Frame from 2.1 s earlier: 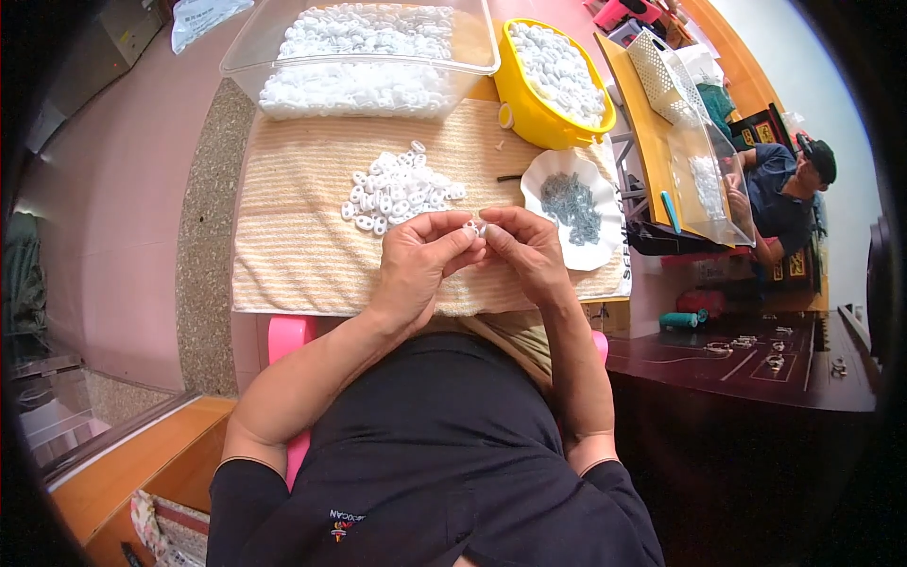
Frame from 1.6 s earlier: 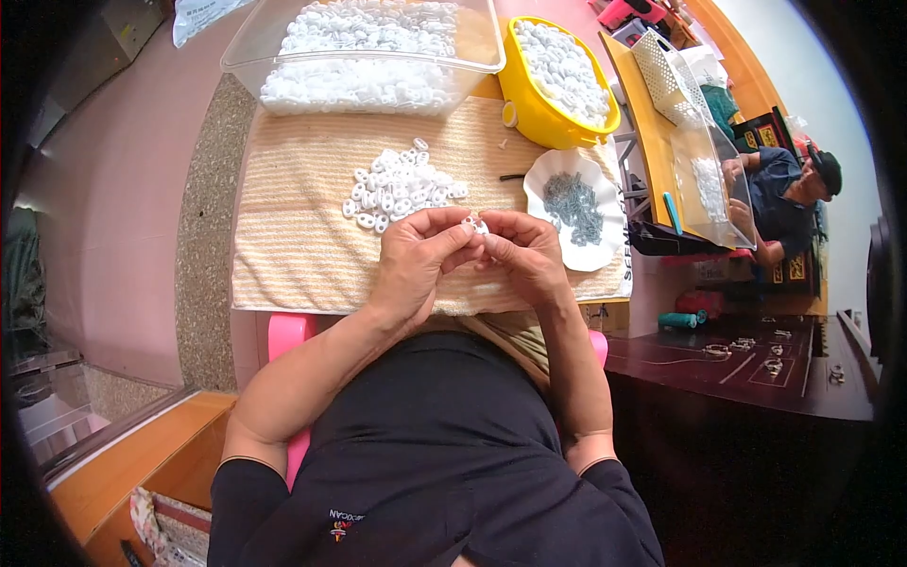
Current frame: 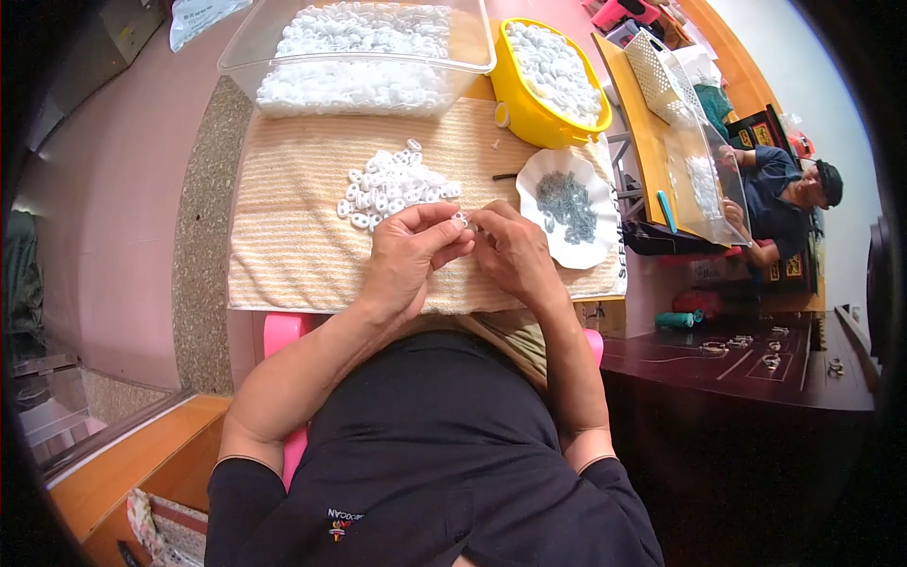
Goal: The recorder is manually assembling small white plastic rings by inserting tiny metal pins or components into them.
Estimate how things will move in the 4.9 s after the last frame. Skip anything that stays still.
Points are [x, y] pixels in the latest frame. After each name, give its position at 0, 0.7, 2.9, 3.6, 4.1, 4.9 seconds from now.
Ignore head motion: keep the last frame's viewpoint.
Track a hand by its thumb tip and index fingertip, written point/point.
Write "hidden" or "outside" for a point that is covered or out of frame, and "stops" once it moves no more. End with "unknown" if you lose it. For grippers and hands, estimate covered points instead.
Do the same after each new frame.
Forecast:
small white plastic insert: [461, 218] [465, 221] hidden [472, 233] [474, 235] [480, 234]

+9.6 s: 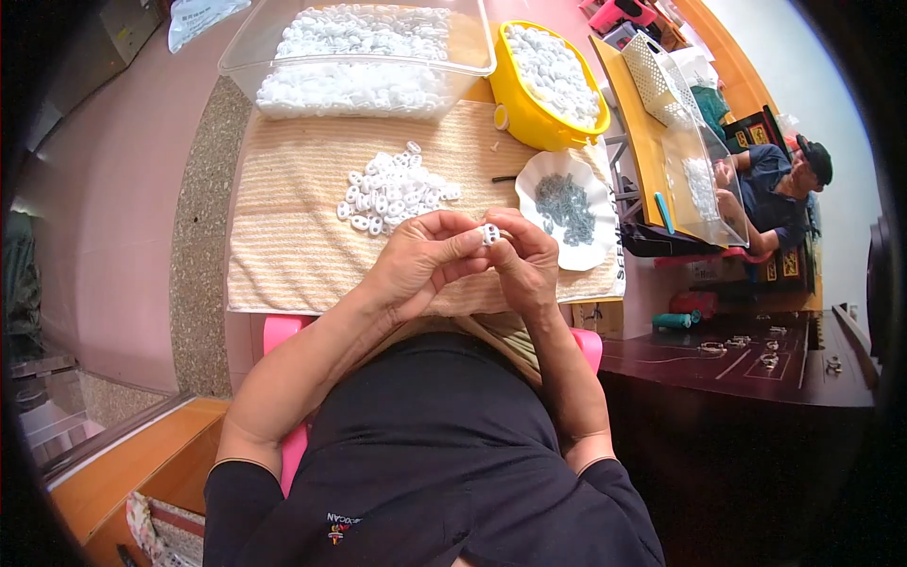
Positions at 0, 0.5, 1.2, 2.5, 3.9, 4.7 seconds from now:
left hand: [472, 232]/[476, 228] [477, 236]/[476, 240] [477, 237]/[477, 242] [487, 242]/[490, 255] [470, 227]/[473, 225] [461, 229]/[468, 233]
right hand: [493, 245]/[491, 219] [494, 249]/[489, 223] [487, 249]/[484, 227] [497, 186]/[495, 171] [483, 222]/[471, 211] [479, 245]/[479, 229]

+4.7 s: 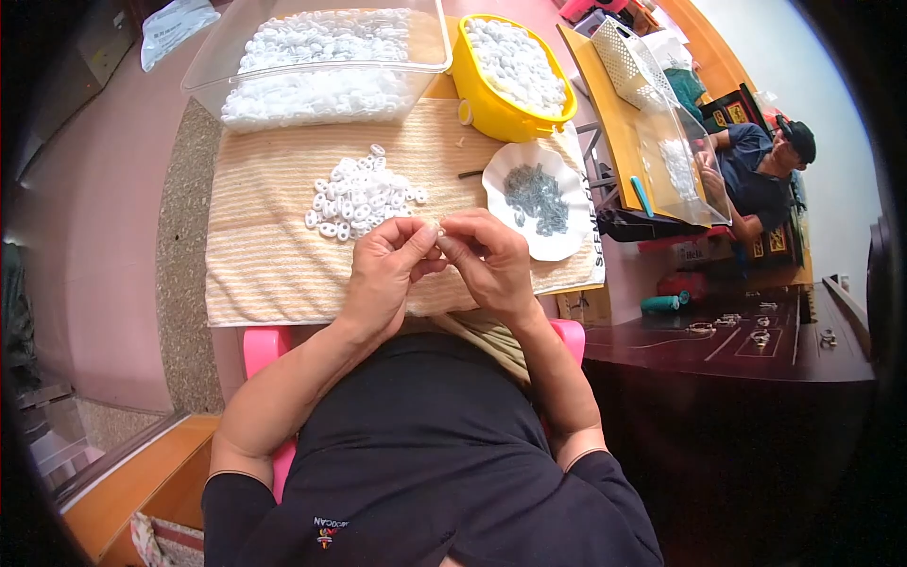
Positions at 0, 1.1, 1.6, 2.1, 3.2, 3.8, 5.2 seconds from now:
small white plastic insert: [438, 230] [450, 244] [451, 244] [451, 246] [466, 245] [460, 248] [453, 240]
tiny metal spring: hidden hidden hidden hidden [475, 241] [463, 243] [456, 238]
left hand: [427, 228]/[435, 232] [442, 236]/[441, 242] [441, 238]/[443, 242] [443, 240]/[443, 243] [461, 247]/[465, 247] [457, 248]/[462, 254] [451, 241]/[455, 249]
right hand: [447, 242]/[446, 227] [525, 205]/[522, 195] [526, 208]/[525, 203] [529, 213]/[525, 206] [483, 247]/[480, 238] [469, 250]/[466, 242] [465, 244]/[460, 239]

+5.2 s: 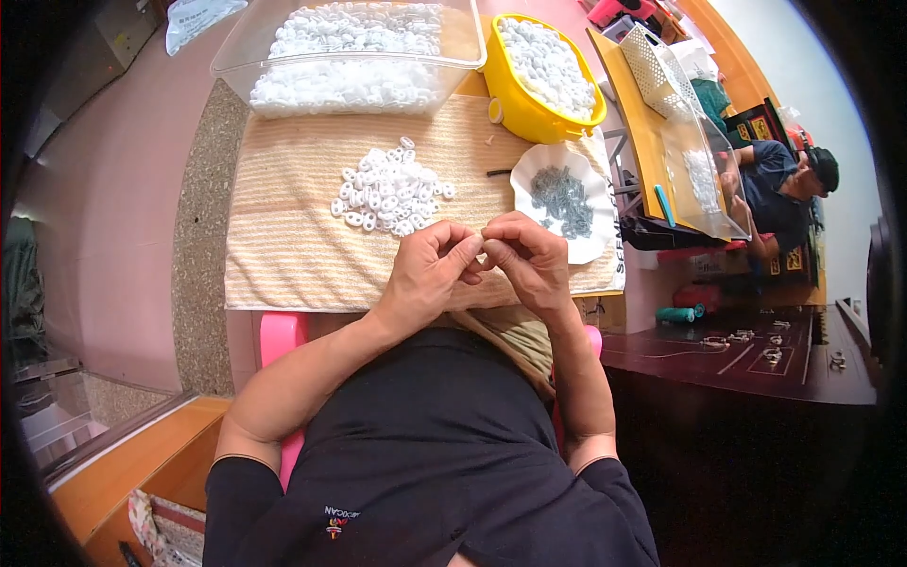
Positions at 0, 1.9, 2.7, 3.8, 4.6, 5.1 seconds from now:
small white plastic insert: [479, 237] [472, 235] [473, 236] [473, 237] [466, 226] [463, 225]
left hand: [477, 238]/[481, 246] [465, 235]/[469, 230] [467, 237]/[470, 232] [471, 239]/[472, 235] [460, 228]/[463, 220] [456, 225]/[460, 218]
right hand: [490, 241]/[486, 237] [482, 236]/[477, 237] [484, 236]/[475, 240] [483, 235]/[476, 243] [484, 206]/[479, 210] [454, 201]/[456, 186]

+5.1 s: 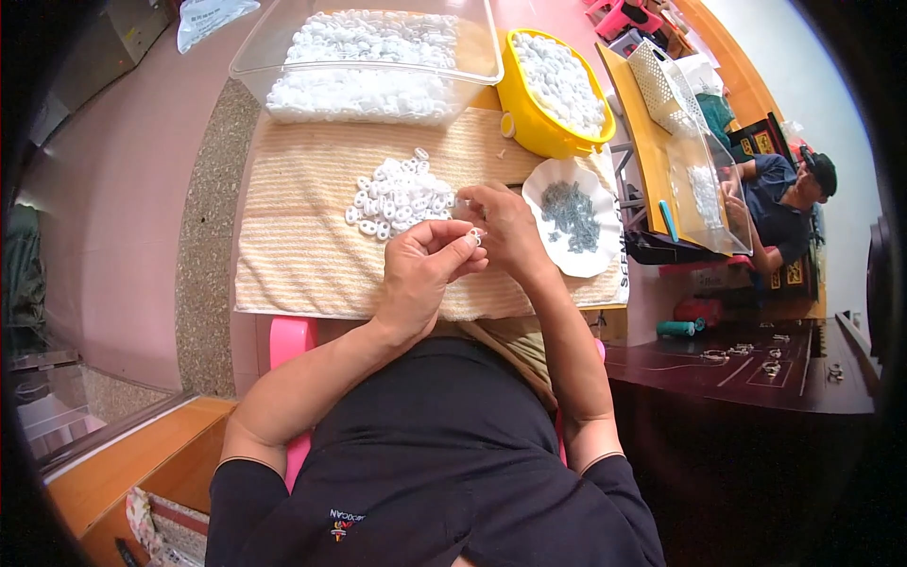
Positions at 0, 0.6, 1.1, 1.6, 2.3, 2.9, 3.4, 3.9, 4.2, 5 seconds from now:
small white plastic insert: [476, 237] [472, 231] [470, 228] stops
white oval plastic ring shell: [461, 204] hidden hidden hidden hidden hidden hidden hidden [474, 212] [477, 224]
right hand: [466, 213]/[468, 198] [476, 221]/[478, 201] [478, 230]/[484, 228] [478, 227]/[475, 214] [477, 228]/[475, 217] [492, 228]/[482, 218] [476, 216]/[470, 209] [475, 224]/[471, 210] [480, 221]/[477, 199] [481, 232]/[472, 215]

